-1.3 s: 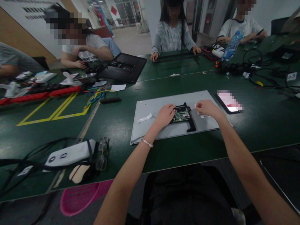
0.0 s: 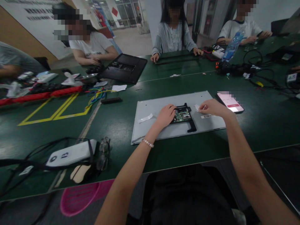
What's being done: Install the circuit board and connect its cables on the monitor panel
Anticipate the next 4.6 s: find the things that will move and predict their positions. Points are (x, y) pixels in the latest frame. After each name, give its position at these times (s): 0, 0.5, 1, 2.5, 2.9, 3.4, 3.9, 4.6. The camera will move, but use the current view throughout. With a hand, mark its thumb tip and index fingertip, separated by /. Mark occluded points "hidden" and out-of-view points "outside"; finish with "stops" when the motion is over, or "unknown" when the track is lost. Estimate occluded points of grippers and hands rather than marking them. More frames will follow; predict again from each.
small white tape piece: hidden hidden (186, 104) (174, 104) hidden hidden hidden (172, 106)
left hand: (175, 110)/(177, 108) (174, 110)/(177, 108) (175, 110)/(177, 108) (174, 111)/(175, 105) (174, 112)/(175, 106) (181, 117)/(179, 104) stops
right hand: (200, 111)/(200, 112) (198, 105)/(197, 105) (189, 106)/(185, 106) (175, 108)/(173, 109) (176, 108)/(173, 109) (176, 107)/(174, 107) (177, 107)/(175, 107) (195, 106)/(192, 102)

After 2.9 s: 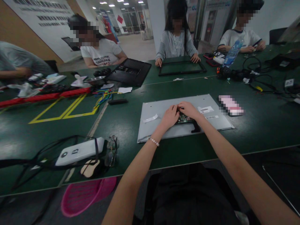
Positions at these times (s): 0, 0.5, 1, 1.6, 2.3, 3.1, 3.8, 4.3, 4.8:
left hand: (178, 112)/(179, 107) (185, 117)/(183, 105) stops
right hand: (180, 109)/(177, 110) (180, 108)/(178, 108) (181, 108)/(178, 108) (198, 108)/(195, 104) (200, 108)/(197, 105) (200, 109)/(199, 105) (202, 109)/(199, 107) (201, 109)/(201, 109) (201, 112)/(199, 112)

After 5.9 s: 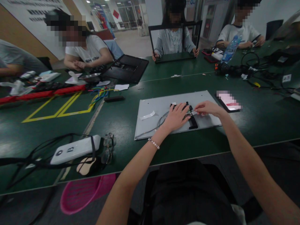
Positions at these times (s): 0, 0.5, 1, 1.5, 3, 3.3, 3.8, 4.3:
long white tape strip: (148, 116) (148, 116) (148, 116) (148, 116) (160, 117) (161, 119) (161, 120) (163, 122)
left hand: (190, 117)/(189, 107) (195, 121)/(194, 114) (195, 121)/(194, 115) (185, 115)/(189, 110) (157, 115)/(157, 116) (159, 117)/(158, 118) (160, 118)/(159, 119) (158, 120)/(162, 120)
right hand: (196, 112)/(194, 111) (194, 113)/(193, 113) (195, 113)/(193, 112) (195, 110)/(194, 110) (189, 105)/(186, 105) (178, 116)/(172, 112) (170, 134)/(163, 127) (170, 134)/(165, 128)

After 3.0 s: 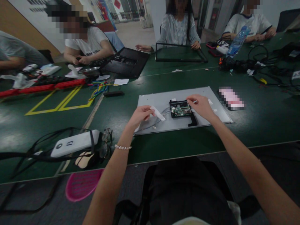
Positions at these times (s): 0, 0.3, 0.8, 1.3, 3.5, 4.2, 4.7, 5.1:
long white tape strip: (158, 114) (159, 116) (159, 116) (161, 119) stops
left hand: (155, 111)/(155, 113) (157, 113)/(157, 114) (158, 115)/(157, 115) (156, 117)/(160, 117) unknown
right hand: (189, 102)/(185, 101) (176, 113)/(170, 109) (168, 132)/(161, 124) (168, 131)/(162, 125) unknown

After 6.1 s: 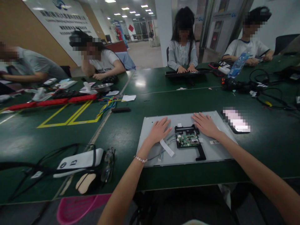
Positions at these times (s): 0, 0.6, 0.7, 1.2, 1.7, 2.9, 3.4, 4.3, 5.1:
grey monitor panel: (186, 137) (191, 149) (188, 142) stops
green circuit board in black bracket: (187, 137) (194, 149) (191, 142) stops
long white tape strip: (167, 148) (167, 148) (167, 148) (167, 148) (167, 148) (167, 148) (167, 148) (162, 143) (164, 152)
small white tape piece: (201, 140) (201, 140) (201, 140) (201, 140) (201, 140) (206, 145) (210, 136) (219, 136) (219, 136)
left hand: (171, 128)/(170, 121) (175, 140)/(174, 131) (175, 141)/(174, 131) (172, 133)/(172, 125) (172, 128)/(172, 122) (172, 130)/(172, 123) (171, 128)/(171, 123) (158, 139)/(160, 139) (175, 136)/(174, 130)
right hand: (195, 123)/(192, 117) (202, 133)/(198, 125) (202, 133)/(198, 126) (198, 127)/(194, 120) (198, 125)/(194, 119) (209, 149)/(207, 147) (212, 138)/(211, 137) (216, 130)/(212, 126) (199, 135)/(193, 134)

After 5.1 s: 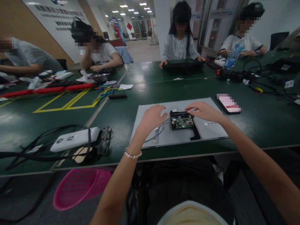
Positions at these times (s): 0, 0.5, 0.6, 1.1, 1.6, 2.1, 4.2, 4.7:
small white tape piece: (174, 111) (173, 109) (173, 111) (173, 111) (173, 110) (190, 105) (188, 107) (188, 107)
left hand: (166, 113)/(166, 109) (171, 111)/(171, 109) (171, 113)/(172, 111) (173, 114)/(174, 112) stops
right hand: (189, 111)/(184, 111) (174, 111)/(172, 111) (174, 112)/(172, 113) (174, 111)/(172, 113) (176, 111)/(174, 112) (192, 108)/(190, 108) unknown

